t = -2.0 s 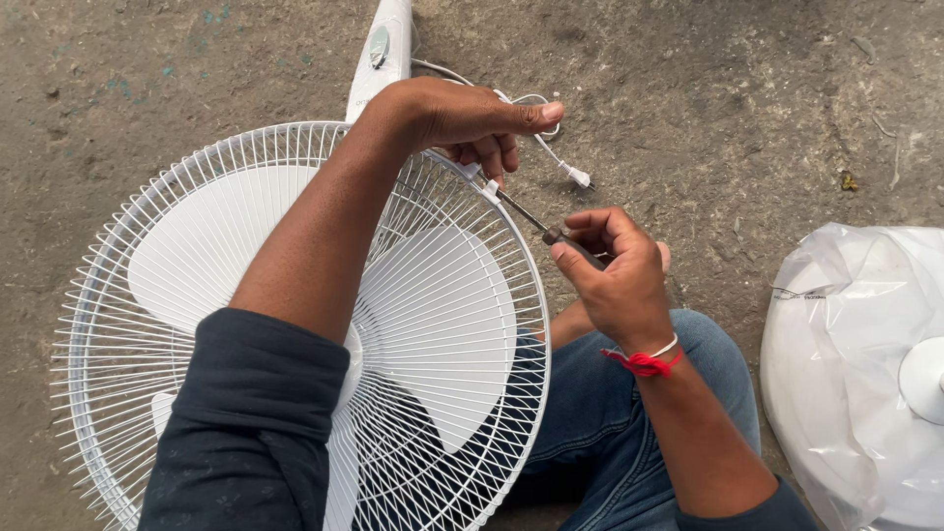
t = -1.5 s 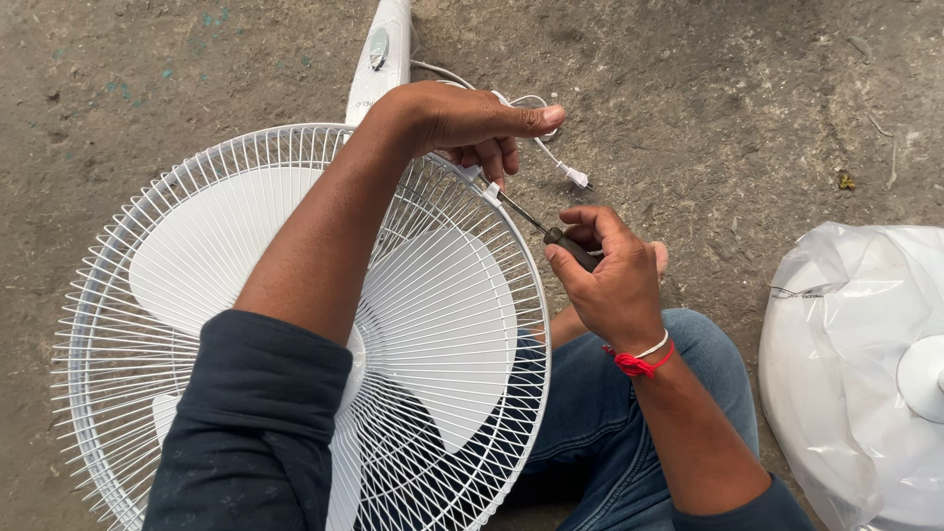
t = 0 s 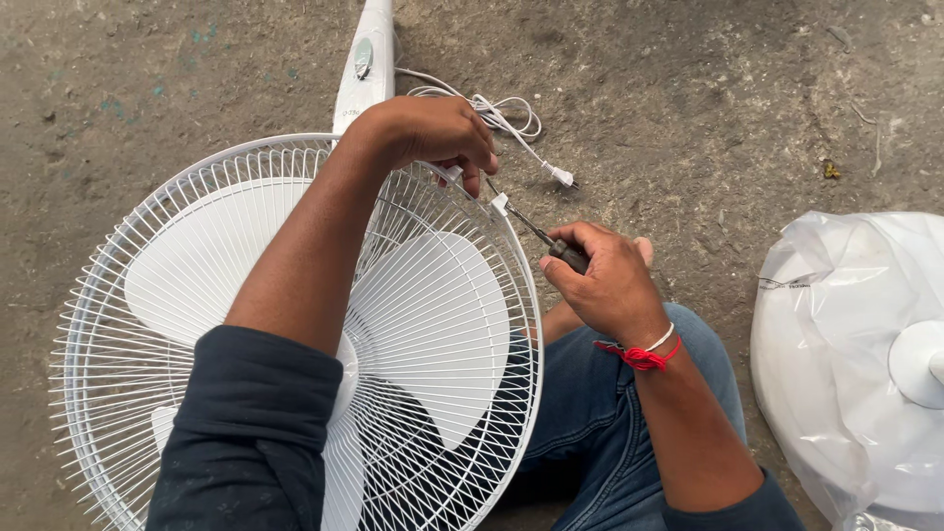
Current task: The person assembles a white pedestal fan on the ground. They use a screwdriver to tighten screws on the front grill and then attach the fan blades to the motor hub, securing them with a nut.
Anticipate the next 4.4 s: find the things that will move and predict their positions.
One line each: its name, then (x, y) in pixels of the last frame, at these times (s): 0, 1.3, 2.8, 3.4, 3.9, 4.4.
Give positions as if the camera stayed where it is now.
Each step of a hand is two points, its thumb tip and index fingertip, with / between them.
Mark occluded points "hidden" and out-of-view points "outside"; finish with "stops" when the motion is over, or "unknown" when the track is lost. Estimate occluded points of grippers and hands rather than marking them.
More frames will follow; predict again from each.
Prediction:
black-handled screwdriver: (556, 246) (551, 260) (579, 257) (605, 277) (599, 300) (621, 297)
white plastic rim ring: (305, 354) (331, 366) (392, 396) (467, 478) outside outside
white front fan grill with logo: (299, 369) (299, 369) (363, 366) (375, 355) (443, 314) (500, 275)
left hand: (484, 169)/(492, 166) (499, 169)/(509, 168) (483, 107)/(426, 120) (5, 209)/outside (94, 482)/outside (318, 471)/(225, 427)
right hand: (545, 262)/(552, 236) (542, 290)/(546, 264) (580, 285)/(587, 256) (604, 311)/(609, 284) (600, 331)/(603, 297) (608, 322)/(615, 283)

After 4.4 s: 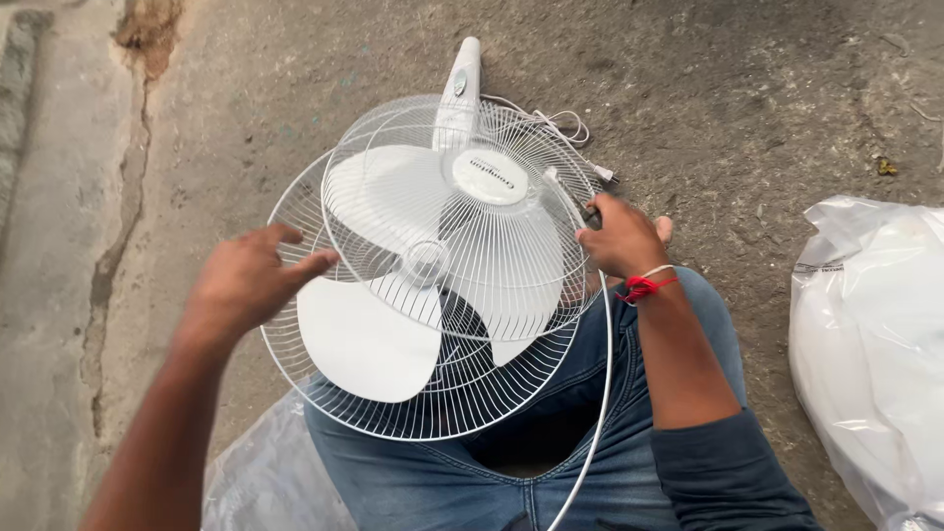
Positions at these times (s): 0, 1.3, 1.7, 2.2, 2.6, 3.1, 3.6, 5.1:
black-handled screwdriver: (587, 214) (537, 237) (545, 244) (552, 218) (460, 269) (410, 372) (407, 374) (495, 194)
white plastic rim ring: (450, 391) (428, 388) (434, 402) (342, 424) (284, 489) outside outside (375, 383)
left hand: (338, 260)/(295, 240) (424, 124)/(513, 186) (472, 248)/(481, 276) (320, 315)/(301, 305) (194, 346)/(179, 334) (140, 362)/(116, 361) (184, 377)/(151, 365) (413, 216)/(390, 239)
right hand: (572, 230)/(586, 206) (489, 273)/(520, 264) (495, 275)/(509, 254) (512, 237)/(528, 165) (425, 282)/(379, 196) (397, 366)/(307, 269) (393, 369)/(307, 288) (460, 227)/(484, 189)

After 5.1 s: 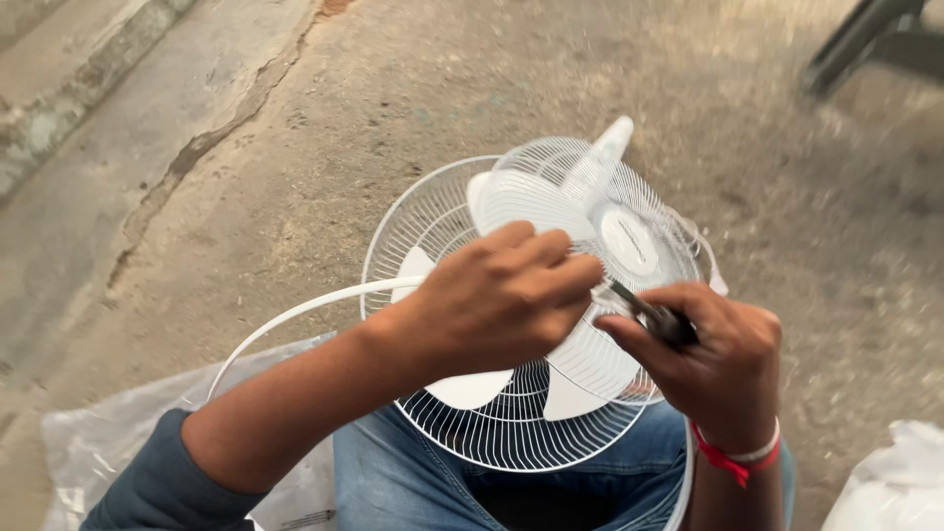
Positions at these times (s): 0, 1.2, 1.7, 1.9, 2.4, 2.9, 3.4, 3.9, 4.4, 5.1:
black-handled screwdriver: (652, 313) (630, 291) (631, 299) (631, 302) (632, 310) (627, 307) (609, 292) (593, 272) (587, 277) (587, 278)
white plastic rim ring: (450, 435) (494, 395) (486, 380) (482, 375) (475, 362) (477, 357) (474, 355) (481, 353) (480, 386) (484, 394)
small metal nut: hidden hidden outside outside (556, 501) (568, 517) (560, 475) hidden hidden hidden
left hand: (572, 296)/(538, 306) (497, 443)/(509, 423) outside outside (556, 497)/(563, 472) outside/(577, 483) (560, 478)/(588, 461) (562, 495)/(557, 503) (497, 426)/(517, 430) (535, 248)/(538, 243)
right hand: (599, 323)/(643, 302) (587, 297)/(604, 261) unknown

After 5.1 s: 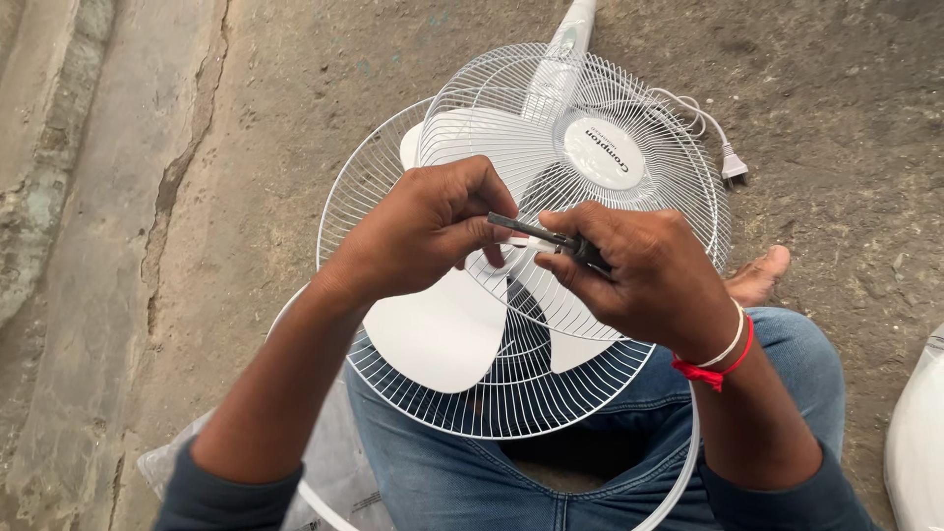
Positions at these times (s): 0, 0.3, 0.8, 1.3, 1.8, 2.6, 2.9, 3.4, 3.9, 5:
black-handled screwdriver: (563, 243) (546, 233) (542, 236) (542, 236) (535, 241) (533, 240) (535, 241) (536, 241) (536, 240) (556, 237)
white plastic rim ring: (479, 401) (465, 397) (468, 394) (463, 391) (464, 398) (472, 395) (476, 398) (477, 400) (478, 399) (480, 392)
left hand: (498, 224)/(500, 216) (520, 219)/(526, 214) (534, 236)/(534, 220) (526, 231)/(535, 218) (519, 229)/(519, 224) (533, 239)/(525, 228) (536, 233)/(529, 232) (532, 220)/(521, 233) (532, 229)/(522, 238) (518, 232)/(529, 227)

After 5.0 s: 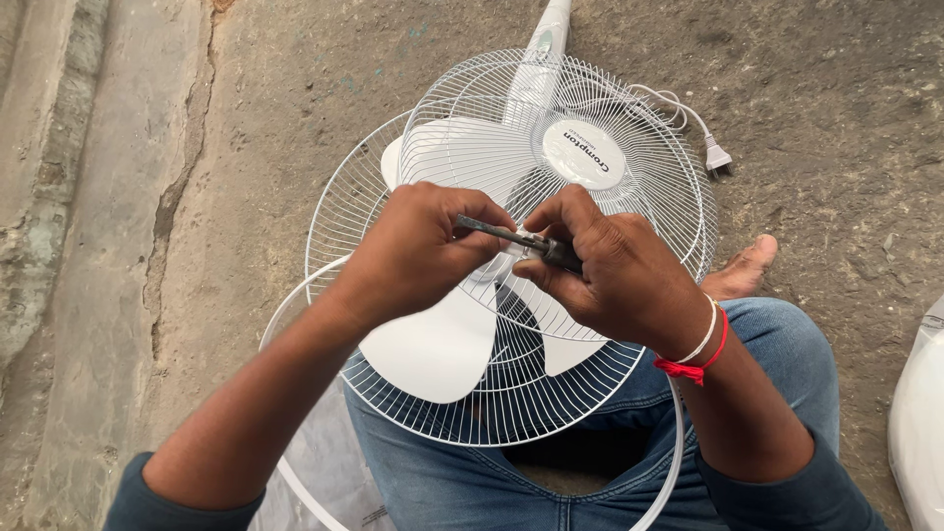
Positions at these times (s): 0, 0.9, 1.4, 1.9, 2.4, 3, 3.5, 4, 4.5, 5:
black-handled screwdriver: (534, 243) (542, 237) (638, 223) (601, 252) (579, 260) (567, 264) (546, 262) (538, 265) (529, 266) (523, 268)
white plastic rim ring: (469, 401) (459, 398) (449, 394) (447, 400) (449, 402) (449, 399) (434, 401) (427, 403) (411, 409) (423, 420)
left hand: (498, 240)/(508, 235) (513, 253)/(502, 226) (492, 250)/(481, 220) (457, 255)/(444, 227) (457, 256)/(443, 231) (446, 251)/(434, 229) (442, 262)/(422, 227) (418, 257)/(408, 226) (402, 260)/(395, 236) (392, 256)/(406, 252)
right hand: (515, 274)/(539, 227) (534, 269)/(543, 237) (642, 251)/(633, 219) (612, 272)/(612, 237) (595, 280)/(595, 245) (576, 282)/(578, 255) (554, 280)/(561, 263) (544, 286)/(558, 255) (539, 279)/(548, 259) (536, 279)/(546, 264)

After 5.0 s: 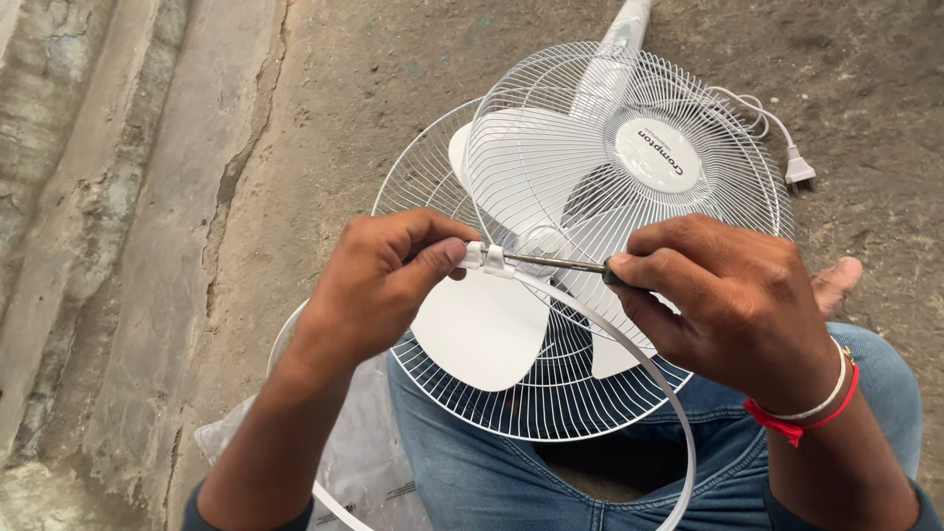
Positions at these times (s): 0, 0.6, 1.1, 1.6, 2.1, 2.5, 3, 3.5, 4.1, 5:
black-handled screwdriver: (599, 270) (603, 276) (599, 280) (599, 280) (599, 280) (602, 280) (615, 267) (563, 233) (543, 205) (552, 231)
white plastic rim ring: (479, 410) (485, 416) (482, 418) (479, 418) (477, 416) (476, 419) (458, 404) (370, 352) (305, 271) (318, 292)
small metal nut: hidden (466, 262) (460, 265) (461, 264) (458, 263) (460, 269) (477, 258) (436, 223) (353, 200) hidden
left hand: (464, 244)/(478, 241) (461, 257)/(466, 258) (455, 257)/(459, 266) (460, 267)/(462, 260) (455, 265)/(458, 255) (456, 271)/(460, 260) (469, 261)/(469, 250) (433, 226)/(434, 217) (353, 210)/(350, 198) (364, 235)/(360, 223)
right hand: (611, 283)/(626, 268) (613, 290)/(625, 277) (606, 288)/(624, 285) (602, 298)/(614, 271) (605, 301)/(614, 268) (601, 303)/(618, 267) (619, 290)/(629, 254) (568, 250)/(579, 217) (547, 220)/(543, 177) (558, 252)/(545, 196)

